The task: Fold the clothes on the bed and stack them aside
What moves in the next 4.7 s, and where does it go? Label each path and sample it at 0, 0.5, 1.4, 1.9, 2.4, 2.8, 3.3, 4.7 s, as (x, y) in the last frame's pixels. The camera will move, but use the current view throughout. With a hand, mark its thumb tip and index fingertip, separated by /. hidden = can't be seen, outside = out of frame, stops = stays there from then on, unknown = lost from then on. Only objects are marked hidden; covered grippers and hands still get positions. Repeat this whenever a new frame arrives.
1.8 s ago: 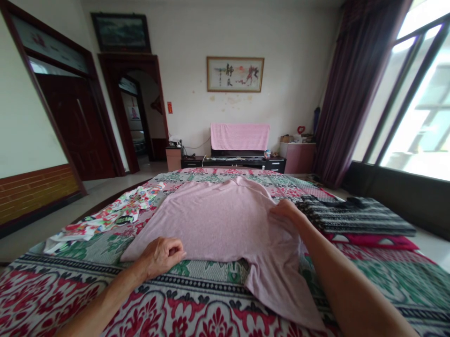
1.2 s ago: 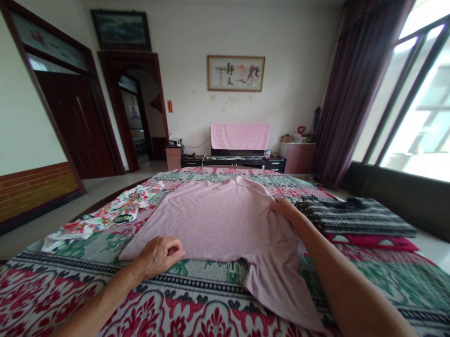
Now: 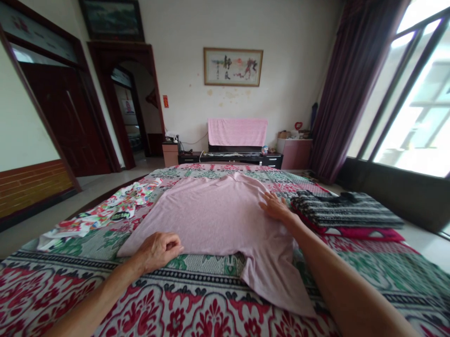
pale pink T-shirt: (214, 214) (214, 214) (213, 216) (213, 214) (216, 197) (216, 197) (215, 197) (210, 208)
left hand: (182, 247)/(176, 253) (181, 247)/(177, 253) (128, 254)/(137, 250) (127, 244)/(133, 243) (160, 194)/(159, 193) (160, 205)/(154, 210) (157, 204)/(157, 200) (151, 220)/(150, 221)
right hand: (260, 204)/(260, 197) (270, 218)/(263, 206) (299, 261)/(279, 253) (287, 246)/(280, 248) (268, 191)/(269, 197) (274, 207)/(277, 206) (276, 207)/(277, 211) (223, 213)/(221, 213)

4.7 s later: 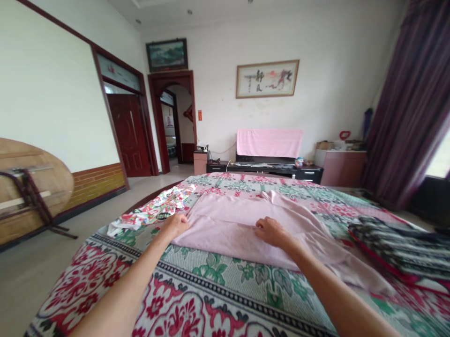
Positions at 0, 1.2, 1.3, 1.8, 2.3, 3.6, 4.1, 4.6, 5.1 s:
pale pink T-shirt: (245, 222) (243, 222) (242, 222) (242, 224) (241, 225) (254, 229) stops
left hand: (188, 225)/(186, 226) (185, 228)/(192, 218) (183, 230)/(192, 221) (177, 230)/(185, 223) (184, 221)/(187, 220) (203, 227)/(205, 229) (204, 227)/(206, 228) (204, 228)/(205, 228) (209, 230)/(211, 228)
right hand: (259, 229)/(257, 228) (258, 225)/(255, 222) (258, 225)/(254, 222) (257, 221)/(254, 227) (254, 239)/(251, 242) (326, 260)/(308, 253) (312, 220)/(304, 220) (339, 248)/(339, 253) (362, 269)/(361, 276)

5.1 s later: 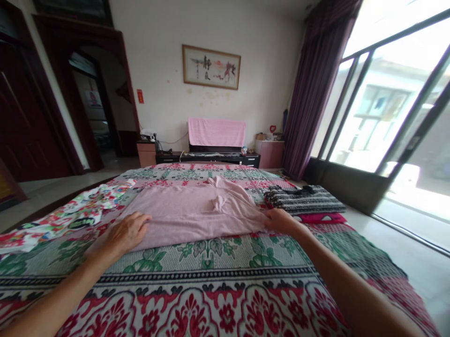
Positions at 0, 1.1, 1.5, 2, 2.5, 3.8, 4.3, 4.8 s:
left hand: (149, 224)/(152, 221) (174, 237)/(175, 243) (170, 228)/(171, 231) (165, 231)/(165, 225) (160, 224)/(159, 227) (157, 224)/(157, 227) stops
right hand: (267, 221)/(268, 225) (277, 228)/(274, 225) (265, 213)/(264, 216) (258, 210)/(259, 212) (261, 216)/(258, 212) (247, 192)/(250, 193) unknown

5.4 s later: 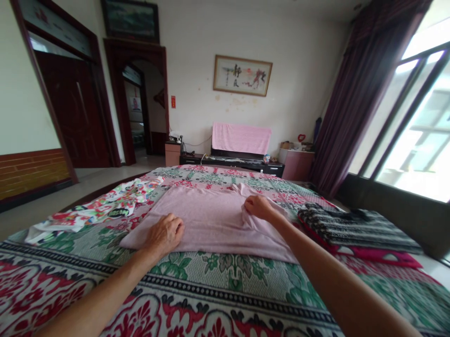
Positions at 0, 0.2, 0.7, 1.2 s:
left hand: (182, 225)/(182, 228) (182, 225)/(182, 228) (178, 225)/(179, 227) (148, 213)/(152, 210)
right hand: (248, 205)/(246, 208) (249, 204)/(243, 202) (244, 226)/(239, 226) (238, 226)/(231, 223)

